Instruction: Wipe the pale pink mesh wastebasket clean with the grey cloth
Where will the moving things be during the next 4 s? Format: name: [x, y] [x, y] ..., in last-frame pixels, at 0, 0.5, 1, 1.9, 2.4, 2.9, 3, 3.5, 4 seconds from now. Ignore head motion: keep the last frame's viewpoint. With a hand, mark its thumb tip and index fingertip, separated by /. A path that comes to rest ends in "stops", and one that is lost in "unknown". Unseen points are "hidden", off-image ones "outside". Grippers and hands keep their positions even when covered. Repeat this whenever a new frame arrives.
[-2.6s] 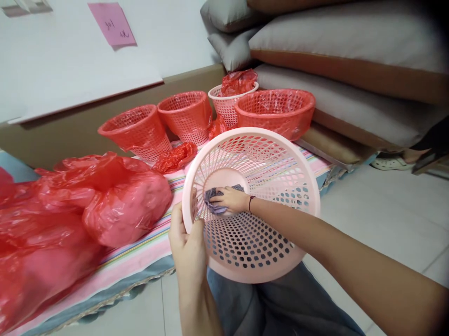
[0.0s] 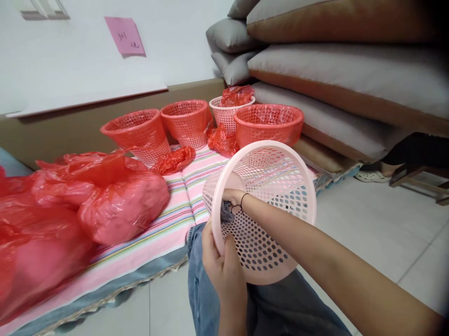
pale pink mesh wastebasket: [258, 211] [248, 211] [238, 211] stops
grey cloth with purple trim: [228, 212] [222, 207] [218, 203] [210, 197] [228, 197] [237, 219] [234, 219] [210, 202] [221, 209]
left hand: [227, 232]/[222, 222] [213, 236]/[200, 222] [198, 238]/[180, 223] [192, 240]/[177, 223] [192, 237]/[183, 222] [194, 236]/[188, 223] [194, 236]/[189, 223] [195, 238]/[186, 220] [193, 239]/[182, 220]

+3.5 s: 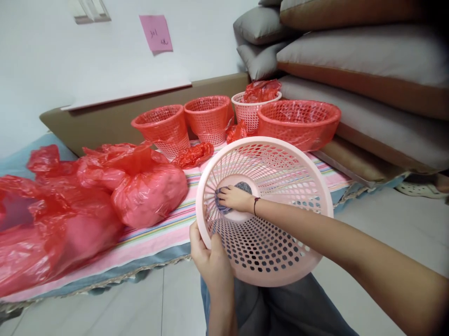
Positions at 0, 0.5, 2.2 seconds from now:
pale pink mesh wastebasket: [261, 209] [258, 208] [293, 217]
grey cloth with purple trim: [227, 198] [238, 206] [248, 201]
left hand: [215, 232]/[208, 213] [214, 232]/[204, 213] [239, 238]/[240, 222]
right hand: [225, 205]/[222, 206] [239, 212]/[237, 218] [241, 187]/[235, 179]

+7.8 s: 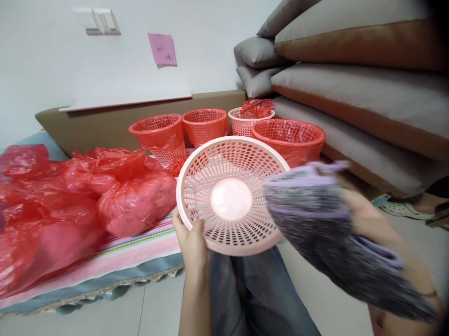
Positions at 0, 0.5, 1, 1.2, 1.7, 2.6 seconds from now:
pale pink mesh wastebasket: [233, 196] [227, 177] stops
grey cloth with purple trim: hidden hidden [242, 278] [228, 273] [234, 301] [240, 284]
left hand: [203, 219]/[187, 206] [213, 198]/[203, 187] [226, 251]/[227, 247] [207, 251]/[209, 247] [223, 274]/[213, 256] [218, 297]/[207, 274]

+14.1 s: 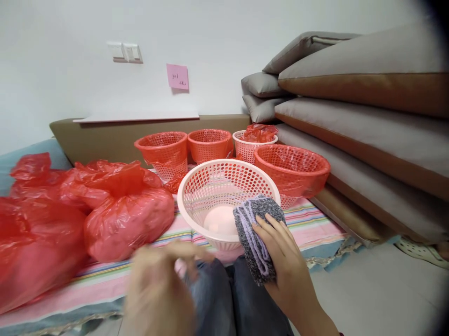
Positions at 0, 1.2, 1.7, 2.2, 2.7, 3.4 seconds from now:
pale pink mesh wastebasket: [226, 207] [224, 218] [224, 220] [225, 218] [225, 217] [230, 213]
grey cloth with purple trim: [258, 237] [264, 267] [282, 236] [268, 271] [262, 264] [259, 255]
left hand: [199, 235]/[198, 233] [238, 285]/[243, 274] [231, 284]/[234, 279] [234, 278]/[236, 273] [238, 273]/[237, 270] [235, 265]/[233, 273]
right hand: [267, 258]/[252, 227] [282, 305]/[263, 281] [289, 259]/[282, 233] [283, 310]/[260, 274] [268, 286]/[257, 259] [256, 261]/[250, 259]

